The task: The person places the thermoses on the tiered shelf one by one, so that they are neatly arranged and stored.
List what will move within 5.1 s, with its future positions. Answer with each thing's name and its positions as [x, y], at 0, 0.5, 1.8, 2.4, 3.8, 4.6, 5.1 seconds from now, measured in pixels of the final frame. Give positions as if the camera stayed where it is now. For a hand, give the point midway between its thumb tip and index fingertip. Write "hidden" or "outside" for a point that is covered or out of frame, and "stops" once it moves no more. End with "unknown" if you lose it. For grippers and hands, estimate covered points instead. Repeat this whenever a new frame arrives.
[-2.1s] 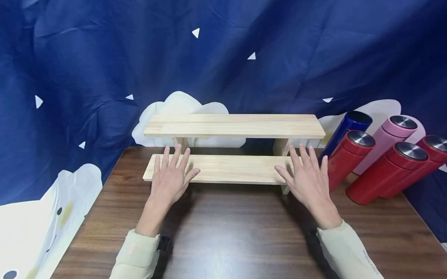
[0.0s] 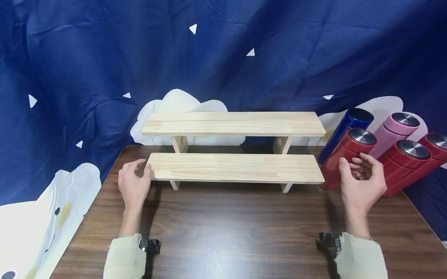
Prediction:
red thermos with steel cap: [344, 157] [344, 157] [345, 157] [345, 156] [351, 145] [350, 136] [341, 133]
right hand: [356, 155] [359, 160] [348, 164] [346, 164] [354, 153] [350, 143] [342, 139]

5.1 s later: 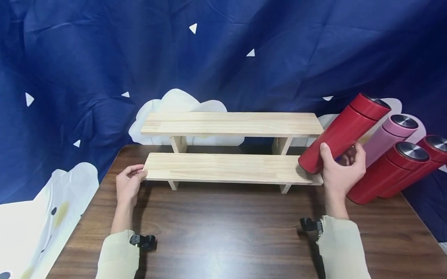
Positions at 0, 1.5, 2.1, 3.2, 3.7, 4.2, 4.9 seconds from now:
red thermos with steel cap: [341, 134] [294, 112] [275, 108] [242, 92] [229, 89] [218, 82] [206, 84]
right hand: [341, 140] [295, 121] [278, 114] [247, 100] [234, 96] [225, 89] [214, 90]

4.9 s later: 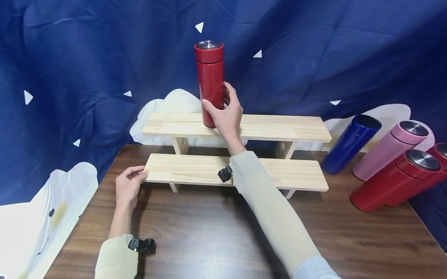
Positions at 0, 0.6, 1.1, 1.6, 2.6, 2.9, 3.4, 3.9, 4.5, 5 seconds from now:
right hand: [219, 91] [219, 93] [225, 98] [230, 101] [277, 102] [286, 105] [307, 111] [331, 114] [361, 117] [382, 121]

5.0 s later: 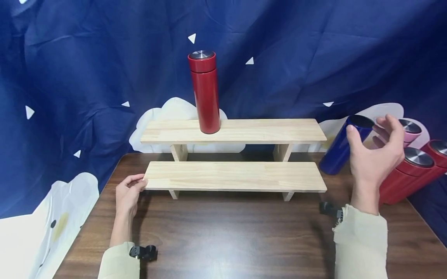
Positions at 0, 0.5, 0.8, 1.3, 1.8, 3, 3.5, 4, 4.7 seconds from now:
red thermos with steel cap: [394, 177] [394, 177] [394, 177] [394, 177] [394, 177] [394, 177] [387, 179] [386, 179] [382, 174]
right hand: [373, 121] [401, 124] [418, 129] [428, 143] [427, 154] [395, 180] [389, 184] [387, 185] [384, 180]

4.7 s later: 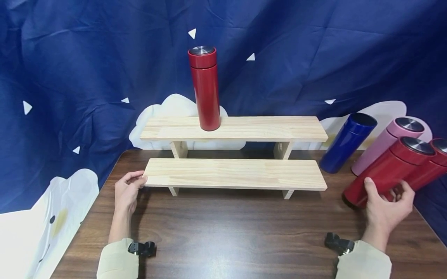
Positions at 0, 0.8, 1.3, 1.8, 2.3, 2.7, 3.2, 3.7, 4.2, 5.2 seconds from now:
red thermos with steel cap: [387, 172] [383, 156] [373, 149] [359, 145] [348, 140] [341, 136] [331, 129] [324, 122] [314, 115] [285, 98]
right hand: [385, 178] [381, 162] [372, 155] [360, 149] [349, 145] [343, 141] [332, 135] [325, 129] [315, 123] [287, 106]

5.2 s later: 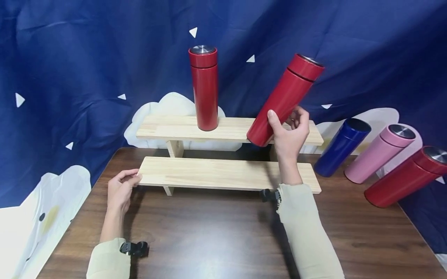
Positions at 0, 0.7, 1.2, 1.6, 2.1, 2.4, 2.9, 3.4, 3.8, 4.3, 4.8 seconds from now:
red thermos with steel cap: [284, 101] [267, 95] [256, 90] [253, 88] stops
right hand: [286, 108] [270, 102] [261, 97] [258, 95] [258, 94] [257, 94] [257, 97] [258, 98] [269, 99] [287, 106] [307, 111]

